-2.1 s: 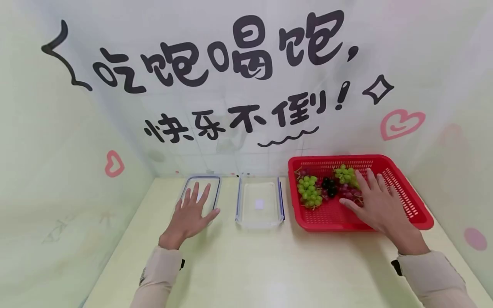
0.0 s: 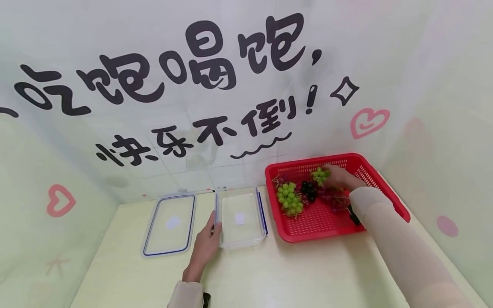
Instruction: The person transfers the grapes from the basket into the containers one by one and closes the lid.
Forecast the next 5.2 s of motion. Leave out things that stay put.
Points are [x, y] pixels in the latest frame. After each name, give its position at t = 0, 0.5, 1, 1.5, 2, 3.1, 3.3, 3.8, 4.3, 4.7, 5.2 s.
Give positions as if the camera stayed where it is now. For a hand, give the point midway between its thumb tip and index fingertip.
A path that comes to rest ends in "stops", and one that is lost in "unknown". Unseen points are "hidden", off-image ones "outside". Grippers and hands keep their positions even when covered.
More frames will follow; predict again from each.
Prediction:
elongated green grape bunch: [320, 175] [323, 176] [327, 170] [307, 163] [281, 169] [234, 205] stops
right hand: [314, 177] [317, 176] [318, 165] [303, 153] [278, 154] [226, 195] [226, 197] [229, 198] [253, 172] [300, 167] [317, 193]

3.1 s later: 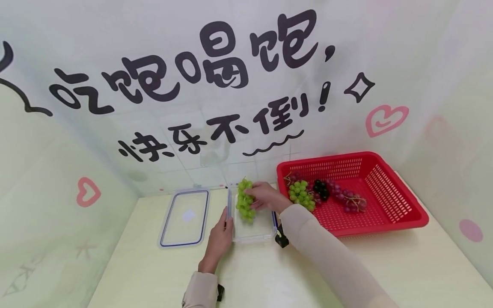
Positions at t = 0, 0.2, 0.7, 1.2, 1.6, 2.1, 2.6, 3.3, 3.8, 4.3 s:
red grape bunch: [347, 198] [347, 198] [347, 198] [347, 198] [347, 198] [345, 195] [344, 194] [336, 185] [328, 173] [312, 171]
right hand: [238, 191] [238, 193] [241, 194] [264, 170] [312, 166] [329, 192] [331, 189] [329, 174] [325, 161] [311, 159]

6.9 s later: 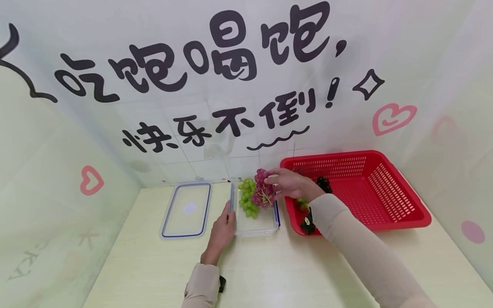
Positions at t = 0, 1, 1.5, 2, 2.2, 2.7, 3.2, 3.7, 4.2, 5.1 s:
small black grape bunch: [324, 185] [324, 185] [324, 185] [324, 185] [324, 185] [324, 183] [323, 184] [321, 184] [322, 183] [306, 166]
right hand: [256, 178] [261, 177] [281, 167] [311, 163] [313, 169] [314, 177] [316, 178] [316, 177] [320, 177] [303, 160]

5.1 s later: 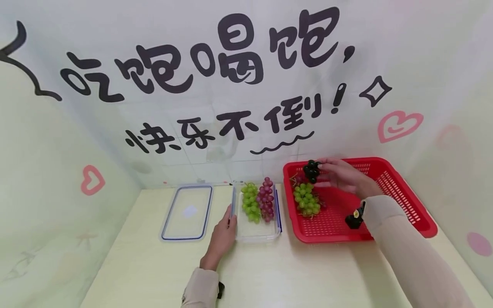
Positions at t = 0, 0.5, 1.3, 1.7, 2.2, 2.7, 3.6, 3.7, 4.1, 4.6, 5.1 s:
small black grape bunch: [311, 171] [283, 177] [256, 205] [251, 216] [244, 226] stops
right hand: [307, 165] [281, 171] [252, 197] [246, 208] [240, 218] [253, 195] [299, 187] [299, 187] [294, 192] stops

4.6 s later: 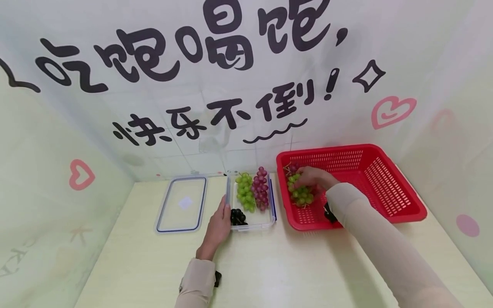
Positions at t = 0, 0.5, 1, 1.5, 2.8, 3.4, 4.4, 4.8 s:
plump green grape bunch: [300, 190] [300, 191] [300, 188] [300, 177] [292, 165] [277, 171] [255, 191] [249, 198]
right hand: [286, 183] [288, 183] [292, 178] [294, 166] [287, 153] [274, 158] [252, 176] [246, 185]

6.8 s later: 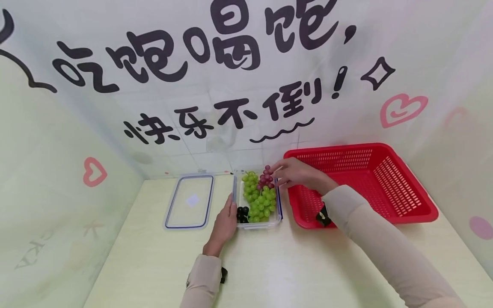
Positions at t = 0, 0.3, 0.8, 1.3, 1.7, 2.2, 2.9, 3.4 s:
red grape bunch: [310, 178] [310, 178] [310, 178] [310, 178] [310, 178] [310, 178] [300, 171] [301, 172]
right hand: [265, 175] [276, 165] [292, 162] [306, 160] [309, 161] [303, 169] [298, 178] [300, 179]

